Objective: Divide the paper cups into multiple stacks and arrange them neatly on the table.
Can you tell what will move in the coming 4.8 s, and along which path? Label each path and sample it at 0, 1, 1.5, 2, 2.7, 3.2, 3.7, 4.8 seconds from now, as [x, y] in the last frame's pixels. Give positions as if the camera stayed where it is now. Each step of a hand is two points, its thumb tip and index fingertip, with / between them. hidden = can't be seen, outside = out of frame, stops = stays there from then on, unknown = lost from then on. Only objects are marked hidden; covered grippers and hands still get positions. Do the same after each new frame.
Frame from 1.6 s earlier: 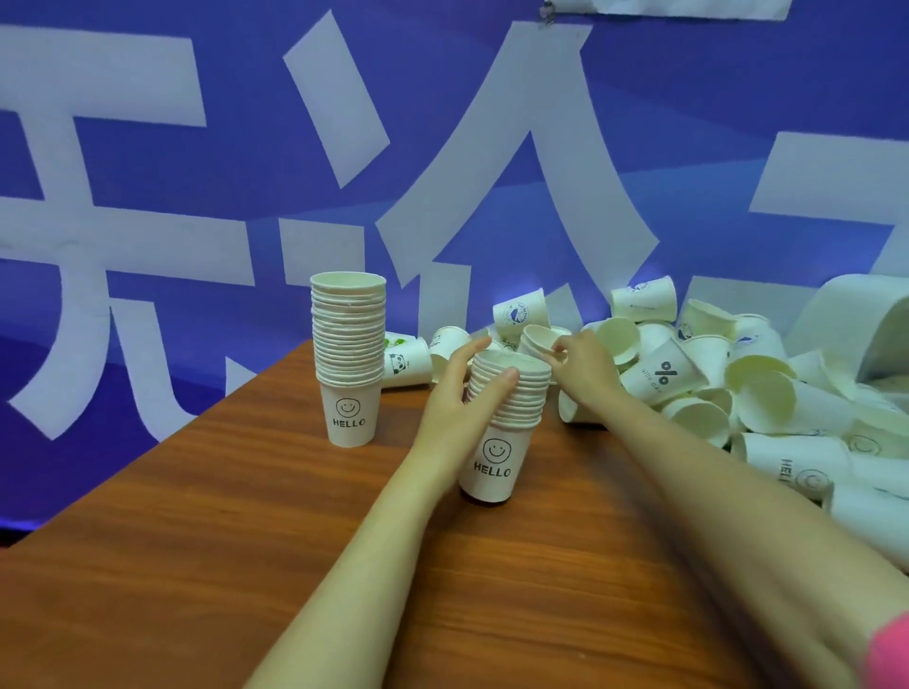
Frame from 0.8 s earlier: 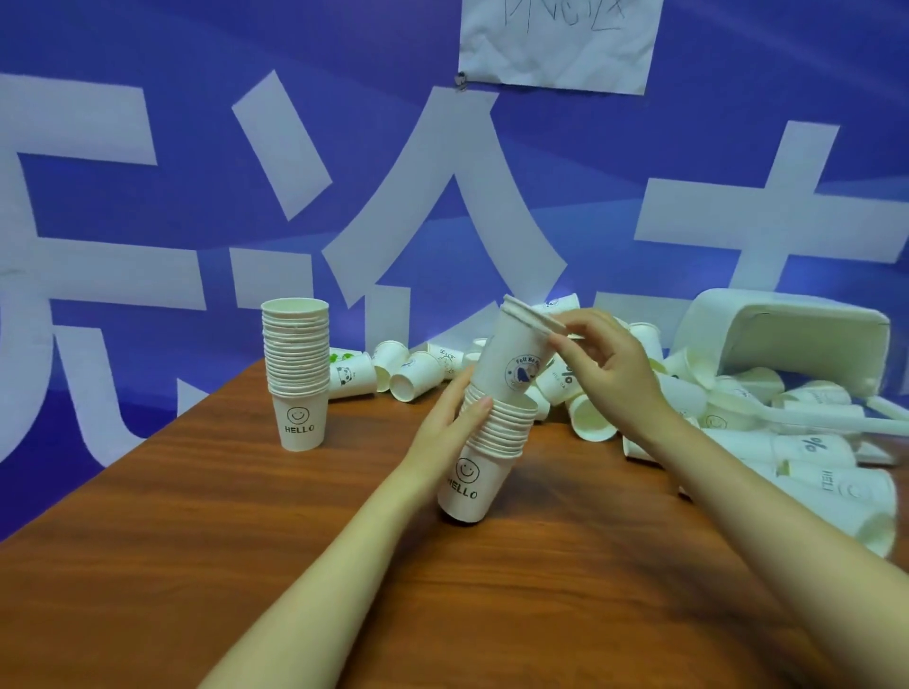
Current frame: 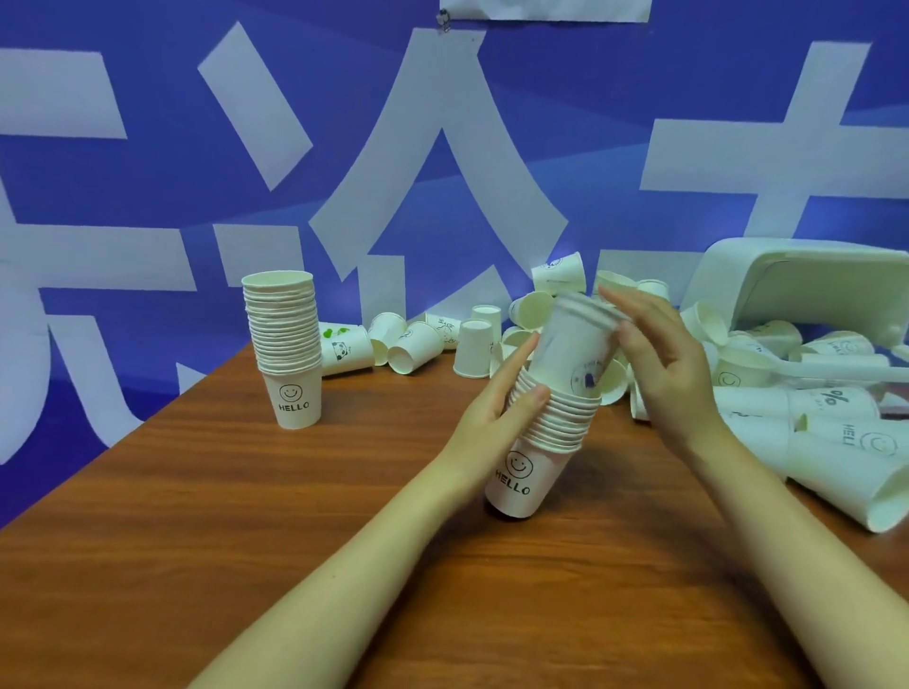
stack of HELLO paper cups: [537, 446] [617, 389] [634, 390] [609, 393] [526, 431] [502, 413] [418, 400] [418, 399]
paper cup with blue logo: hidden [542, 368] [528, 367] [505, 337] [498, 352] hidden hidden hidden
left hand: [542, 387]/[536, 336] [496, 383]/[497, 352] [531, 374]/[526, 338] [496, 352]/[475, 316] [514, 346]/[530, 328] [515, 363]/[469, 312] [435, 350]/[405, 314] [392, 329]/[387, 305]
right hand: [615, 321]/[598, 291] [621, 353]/[656, 324] [640, 357]/[668, 325] [611, 362]/[636, 320] [523, 414]/[530, 350] [550, 391]/[542, 348] [471, 400]/[487, 339] [400, 385]/[439, 306]

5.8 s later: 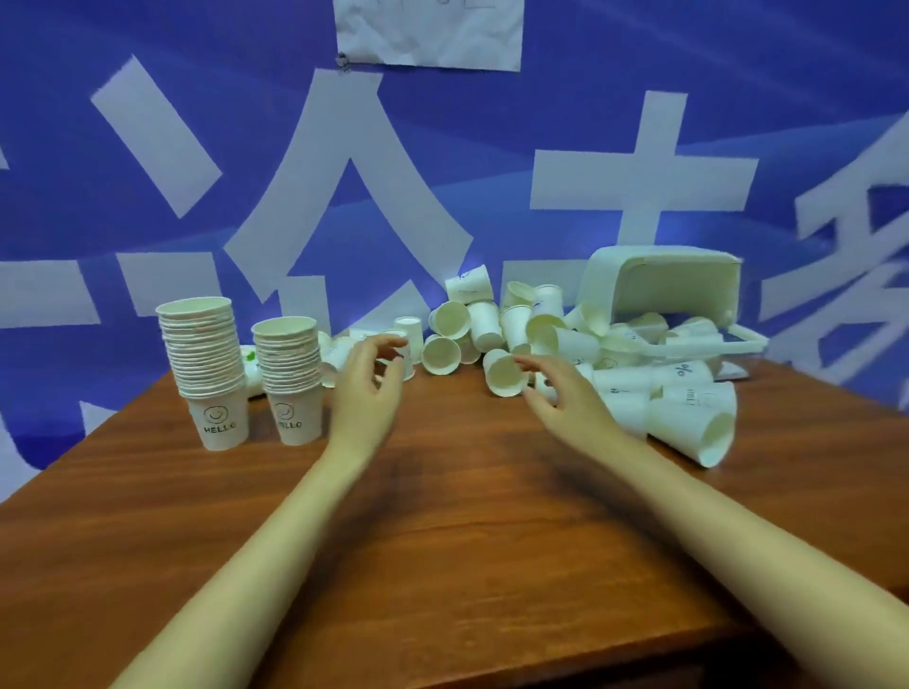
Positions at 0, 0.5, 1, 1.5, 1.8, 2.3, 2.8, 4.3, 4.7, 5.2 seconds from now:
percent-sign paper cup (stack base): [622, 413] [627, 412] [538, 421] [486, 425] [481, 420] [474, 420] [467, 418] [474, 423] [608, 339] [604, 343]
paper cup with blue print: [692, 429] [674, 426] [643, 379] [506, 377] hidden hidden hidden hidden hidden hidden
HELLO smiley paper cup: [567, 387] [567, 387] [567, 387] [567, 387] [567, 387] [567, 393] [532, 400] [490, 383] hidden hidden
white paper cup with small print: [568, 345] [568, 345] [568, 345] [568, 345] [568, 345] [568, 345] [568, 345] [568, 345] [568, 345] [527, 365]
left hand: [406, 360]/[415, 343] [626, 431]/[647, 382] [553, 426]/[542, 368] [492, 410]/[482, 377] [481, 405]/[461, 360] [475, 402]/[459, 363] [465, 401]/[451, 365] [458, 403]/[466, 384] [554, 396]/[539, 350] [526, 381]/[509, 342]
right hand: [533, 386]/[521, 357] [676, 435]/[697, 393] [667, 362]/[680, 322] [505, 380]/[492, 346] [508, 374]/[486, 355] [573, 404]/[569, 364] [533, 415]/[542, 369] [481, 399]/[482, 363] [616, 318]/[647, 313] [611, 326]/[629, 322]

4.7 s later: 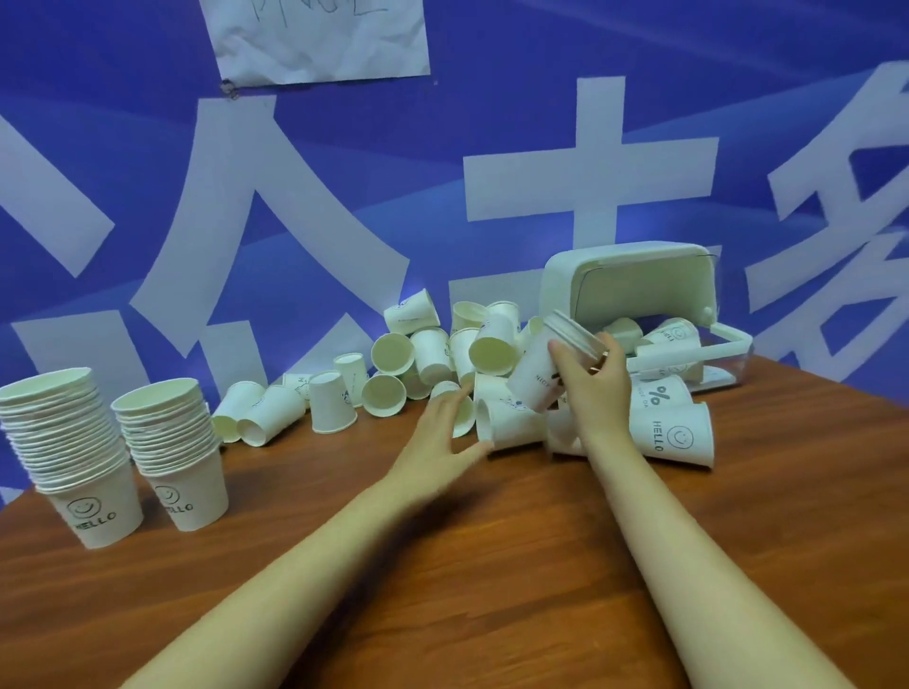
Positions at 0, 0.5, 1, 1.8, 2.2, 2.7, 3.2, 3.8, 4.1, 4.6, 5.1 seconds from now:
percent-sign paper cup (stack base): [551, 364] [549, 368] [381, 507] [401, 503] [396, 491] [384, 489] [402, 505] [378, 490] [370, 484] [385, 484] [420, 506]
white paper cup with small print: [510, 423] [459, 406] [300, 423] hidden hidden hidden hidden hidden hidden hidden hidden
HELLO smiley paper cup: [565, 433] [565, 433] [565, 433] [567, 425] [535, 424] [507, 432] [404, 432] hidden hidden hidden hidden
percent-sign paper cup: hidden hidden [490, 401] [490, 401] [490, 401] [490, 401] [489, 399] [488, 398] [486, 393] [489, 422] [421, 391]
HELLO smiley paper cup: [672, 433] [672, 433] [672, 433] [672, 433] [664, 414] [679, 428] stops
left hand: [491, 439]/[474, 384] [455, 426]/[437, 378] [324, 386]/[317, 349] [415, 467]/[401, 418] [415, 462]/[378, 413] [385, 447]/[364, 410] [407, 448]/[401, 408] [371, 444]/[363, 405] [372, 449]/[355, 406] [377, 442]/[366, 403] [412, 456]/[398, 408]
right hand: [551, 340]/[594, 328] [550, 349]/[576, 340] [370, 502]/[379, 425] [562, 399]/[579, 376] [544, 426]/[547, 391] [508, 443]/[532, 392] [424, 418]/[421, 374] [490, 395]/[489, 366] [476, 415]/[480, 376] [468, 420]/[476, 376] [435, 376]/[444, 343]

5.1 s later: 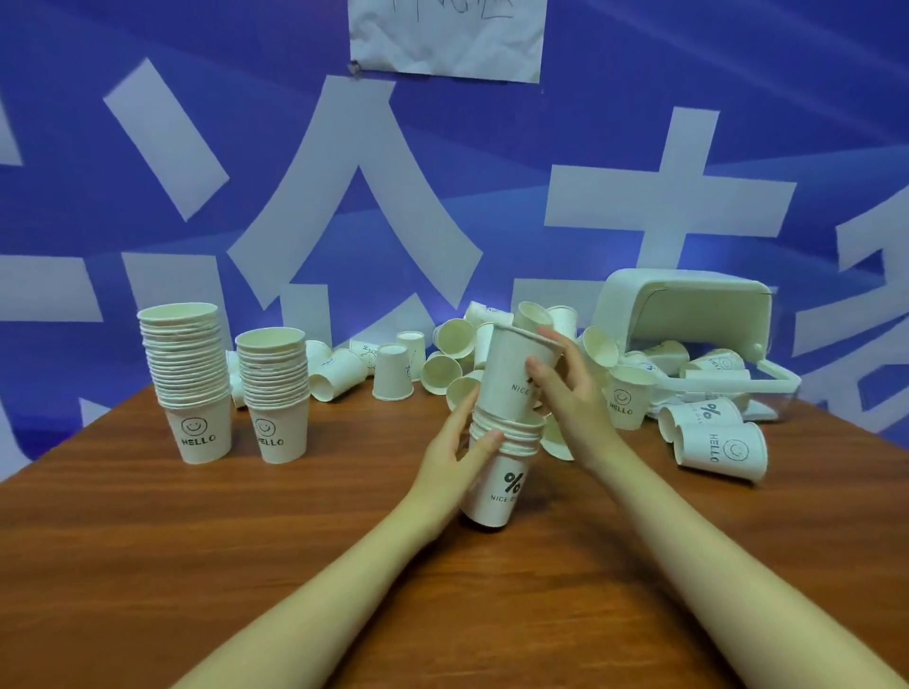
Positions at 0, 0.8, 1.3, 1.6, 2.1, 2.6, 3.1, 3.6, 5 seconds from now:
percent-sign paper cup (stack base): [498, 475] [548, 457] [676, 453] [654, 453] [510, 452] [476, 467] [469, 466] [489, 468] [507, 474]
paper cup with round blue logo: [558, 438] [566, 420] [570, 413] [548, 407] [462, 363] [471, 382] [466, 410] hidden hidden
HELLO smiley paper cup: [721, 449] [721, 449] [721, 449] [721, 449] [721, 449] [721, 449] [721, 449] [713, 445] [519, 402]
left hand: [501, 429]/[484, 386] [516, 406]/[526, 374] [614, 423]/[557, 376] [560, 415]/[523, 387] [451, 362]/[422, 323] [464, 382]/[458, 331] [472, 412]/[488, 390] [514, 438]/[485, 379] [498, 422]/[504, 401]
right hand: [532, 362]/[535, 335] [545, 432]/[564, 378] [662, 437]/[706, 388] [660, 423]/[678, 385] [512, 418]/[516, 382] [499, 442]/[501, 399] [492, 454]/[485, 416] [713, 454]/[727, 411] [504, 406]/[484, 374]

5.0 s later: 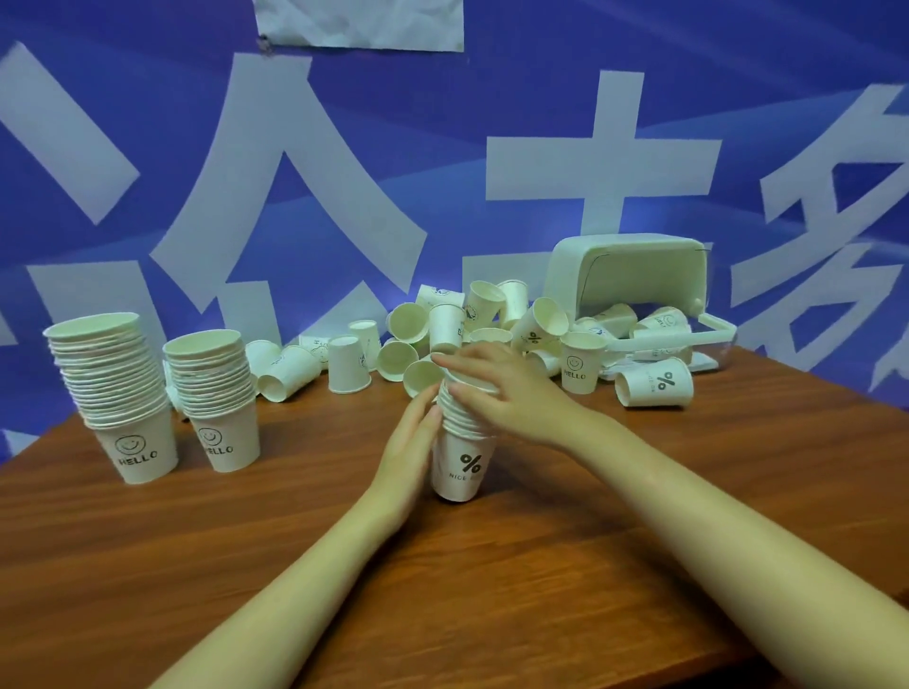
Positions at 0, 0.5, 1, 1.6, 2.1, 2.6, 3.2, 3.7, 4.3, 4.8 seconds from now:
percent-sign paper cup (stack base): [463, 452] [486, 440] [552, 412] [526, 411] [495, 439] [457, 457] [472, 449] [479, 444] [490, 439] [473, 435]
paper cup with round blue logo: [423, 376] [423, 376] [436, 370] [409, 383] [431, 336] [439, 353] hidden hidden hidden hidden
percent-sign paper cup: [655, 384] [655, 384] [655, 384] [655, 384] [655, 384] [655, 384] [655, 384] [652, 381] [597, 359] [471, 363]
left hand: [449, 401]/[455, 380] [460, 426]/[463, 408] [461, 362]/[435, 337] [414, 373]/[379, 363] [414, 319]/[413, 300] [443, 337]/[446, 302] [490, 411]/[474, 352] [500, 409]/[465, 353] [504, 413]/[462, 355] [447, 384]/[462, 364]
right hand: [452, 384]/[431, 356] [487, 412]/[489, 375] [537, 387]/[568, 341] [506, 398]/[535, 339] [487, 416]/[506, 352] [464, 431]/[466, 382] [559, 377]/[561, 357] [662, 405]/[649, 360] [595, 375]/[616, 345] [451, 377]/[433, 348]

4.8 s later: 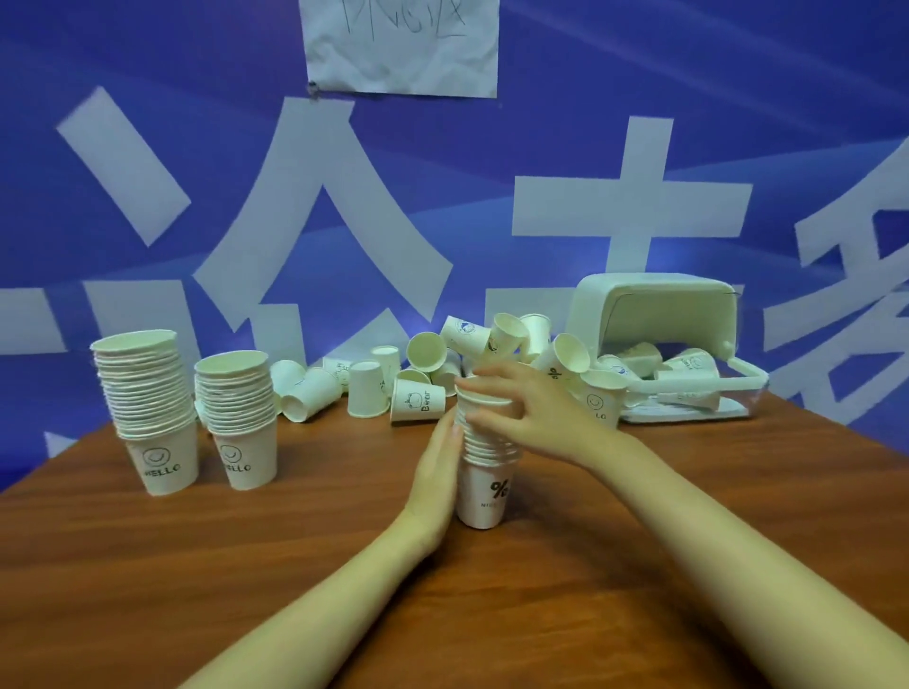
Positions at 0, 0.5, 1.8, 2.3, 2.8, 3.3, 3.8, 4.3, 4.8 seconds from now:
percent-sign paper cup (stack base): [486, 472] [500, 448] [482, 476] [479, 482] [475, 480] [461, 471] [337, 430] [319, 418] [319, 418]
Bear paper cup: [418, 401] [418, 402] [468, 351] [465, 389] [473, 399] hidden hidden hidden hidden
left hand: [462, 417]/[479, 398] [418, 410]/[397, 384] [465, 327]/[483, 300] [475, 383]/[480, 357] [462, 406]/[481, 371] [435, 438]/[428, 402] [312, 422]/[310, 393] [338, 428]/[351, 398] [515, 376]/[488, 352]
right hand: [466, 412]/[450, 381] [477, 440]/[514, 364] [474, 444]/[497, 377] [475, 436]/[492, 378] [487, 430]/[484, 386] [469, 458]/[482, 389] [328, 440]/[342, 381] [499, 411]/[508, 374] [576, 391]/[596, 357]

